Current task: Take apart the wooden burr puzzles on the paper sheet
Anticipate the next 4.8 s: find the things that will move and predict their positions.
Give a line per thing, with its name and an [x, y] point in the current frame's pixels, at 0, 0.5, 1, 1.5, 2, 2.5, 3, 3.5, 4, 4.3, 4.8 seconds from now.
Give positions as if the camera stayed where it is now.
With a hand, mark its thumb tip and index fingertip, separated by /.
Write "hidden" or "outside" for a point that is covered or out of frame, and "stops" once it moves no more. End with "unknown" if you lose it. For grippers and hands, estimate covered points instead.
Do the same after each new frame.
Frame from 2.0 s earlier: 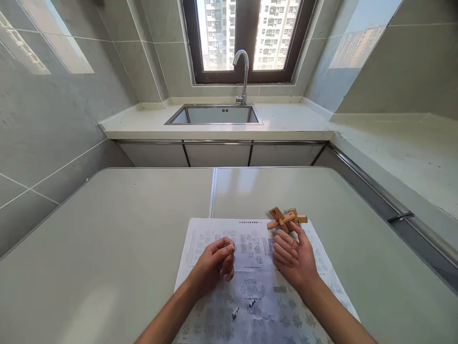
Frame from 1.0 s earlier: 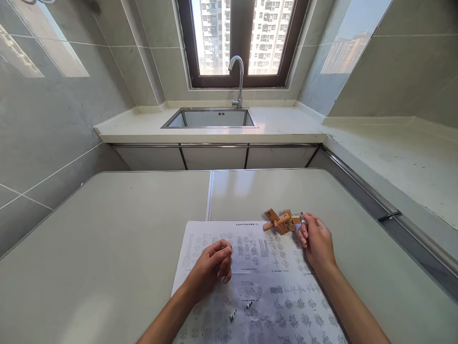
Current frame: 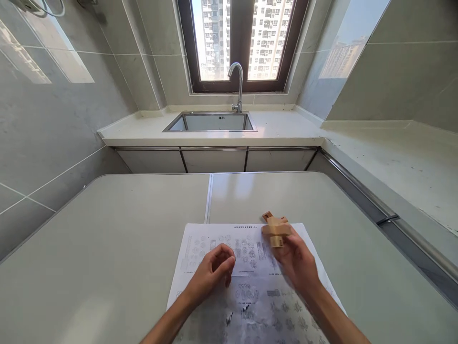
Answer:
light wooden burr puzzle: [276, 230] [235, 256] [237, 266] [239, 271] [239, 271] [239, 272] [234, 264] [235, 272] [237, 280] [240, 266] [235, 260]
left hand: [237, 259]/[233, 265] [241, 270]/[239, 245] [240, 293]/[244, 256] [241, 300]/[245, 258] [241, 301]/[246, 259] [238, 296]/[248, 256] [245, 285]/[243, 252] [244, 301]/[246, 259] [246, 326]/[249, 268] [246, 295]/[243, 247] [245, 282]/[241, 249]
right hand: [284, 232]/[279, 234] [244, 265]/[241, 263] [243, 278]/[244, 290] [240, 281]/[250, 295] [239, 283]/[246, 298] [239, 283]/[247, 303] [235, 275]/[243, 284] [237, 286]/[245, 299] [237, 293]/[251, 305] [238, 275]/[240, 277] [246, 262]/[240, 260]

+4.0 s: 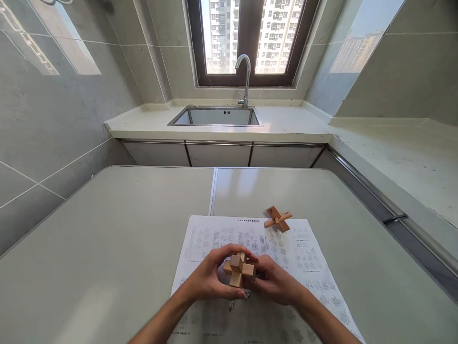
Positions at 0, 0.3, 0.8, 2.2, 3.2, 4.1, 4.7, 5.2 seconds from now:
light wooden burr puzzle: [239, 269] [242, 256] [237, 251] [236, 264] [236, 260] [236, 261] [239, 263] [231, 248]
left hand: [247, 311]/[252, 258] [248, 283]/[246, 238] [247, 272]/[244, 240] [250, 291]/[245, 251] [252, 283]/[242, 243] [251, 286]/[242, 244] [247, 277]/[244, 247] [241, 261]/[236, 234]
right hand: [239, 281]/[252, 293] [240, 265]/[242, 268] [248, 253]/[242, 251] [239, 275]/[246, 285] [242, 271]/[234, 253] [246, 252]/[232, 263] [244, 253]/[239, 264] [246, 249]/[240, 241]

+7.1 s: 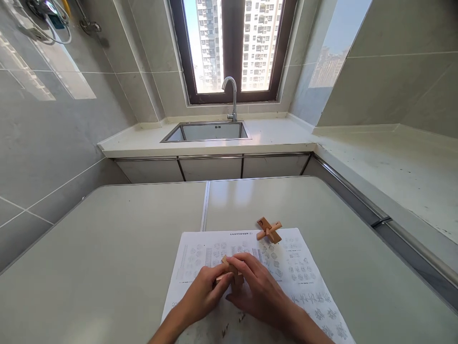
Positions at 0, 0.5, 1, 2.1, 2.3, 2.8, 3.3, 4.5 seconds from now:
light wooden burr puzzle: [235, 276] [237, 274] [237, 275] [238, 277] [238, 276] [236, 277] [237, 277] [229, 290]
left hand: [232, 274]/[236, 287] [228, 265]/[240, 275] [226, 264]/[235, 279] [227, 264]/[235, 284] [227, 265]/[234, 287] [229, 268]/[231, 282] [233, 272]/[230, 280] [225, 263]/[226, 276]
right hand: [235, 288]/[226, 261] [229, 288]/[231, 257] [229, 292]/[232, 259] [228, 298]/[231, 260] [228, 298]/[232, 262] [233, 287]/[231, 261] [230, 283]/[231, 262] [235, 279]/[240, 289]

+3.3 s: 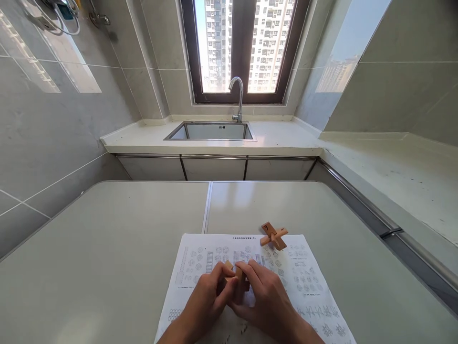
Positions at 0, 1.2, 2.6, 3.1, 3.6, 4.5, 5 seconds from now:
light wooden burr puzzle: [240, 284] [233, 298] [232, 297] [228, 300] [226, 298] [229, 279] [227, 281]
left hand: [237, 279]/[233, 286] [229, 269]/[229, 283] [231, 289]/[228, 301] [230, 278]/[224, 295] [229, 272]/[221, 291] [216, 264]/[214, 273] [232, 305]/[230, 262]
right hand: [233, 290]/[235, 268] [239, 286]/[243, 298] [237, 311]/[236, 320] [233, 297]/[231, 303] [242, 289]/[235, 284] [247, 281]/[245, 280] [247, 292]/[234, 283]

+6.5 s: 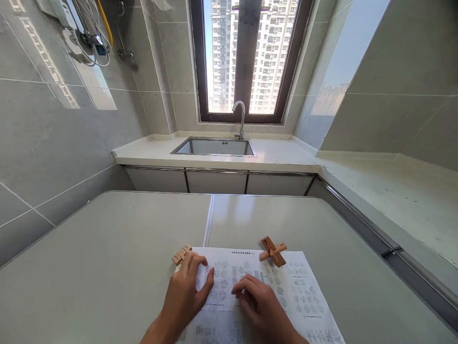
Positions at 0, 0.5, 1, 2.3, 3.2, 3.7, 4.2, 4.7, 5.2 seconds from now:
reddish-brown wooden cross puzzle: [273, 251] [273, 251] [273, 251] [273, 248] [243, 298] [235, 290] stops
left hand: [208, 269]/[204, 269] [221, 291]/[199, 309] [221, 287]/[192, 301] [213, 277]/[190, 287] [225, 334]/[251, 283] [234, 339]/[244, 273] [245, 329]/[237, 265] stops
right hand: [243, 300]/[234, 301] [252, 288]/[254, 301] [254, 287]/[258, 305] [274, 252]/[266, 259] [250, 325]/outside [247, 301]/[253, 325] [247, 287]/[238, 293] [248, 286]/[243, 292] [247, 286]/[241, 292]

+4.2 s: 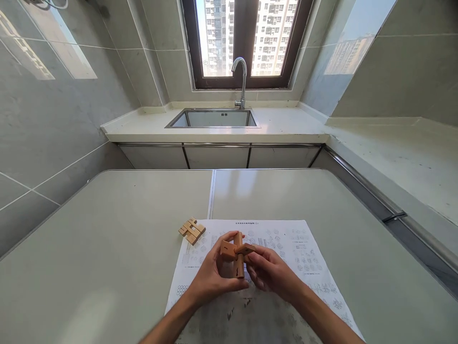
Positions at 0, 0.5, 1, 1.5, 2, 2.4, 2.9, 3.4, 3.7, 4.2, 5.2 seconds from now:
reddish-brown wooden cross puzzle: [238, 253] [238, 254] [238, 255] [240, 259] [239, 258] [238, 258] [241, 261] [240, 260] [240, 259] [235, 248] [229, 239]
left hand: [247, 287]/[239, 235] [250, 288]/[236, 235] [248, 287]/[237, 235] [248, 291]/[237, 238] [236, 265]/[239, 239] [234, 263]/[238, 239] [238, 266]/[243, 244] [236, 265]/[243, 242] [238, 270]/[243, 243] [244, 270]/[236, 236] [224, 248]/[234, 236]
right hand: [249, 253]/[240, 258] [250, 252]/[245, 256] [249, 252]/[243, 256] [249, 253]/[243, 256] [253, 248]/[247, 252] [251, 247]/[248, 251] [249, 254]/[249, 256] [250, 253]/[250, 256] [249, 248]/[249, 253] [243, 258]/[240, 246] [253, 241]/[253, 235]

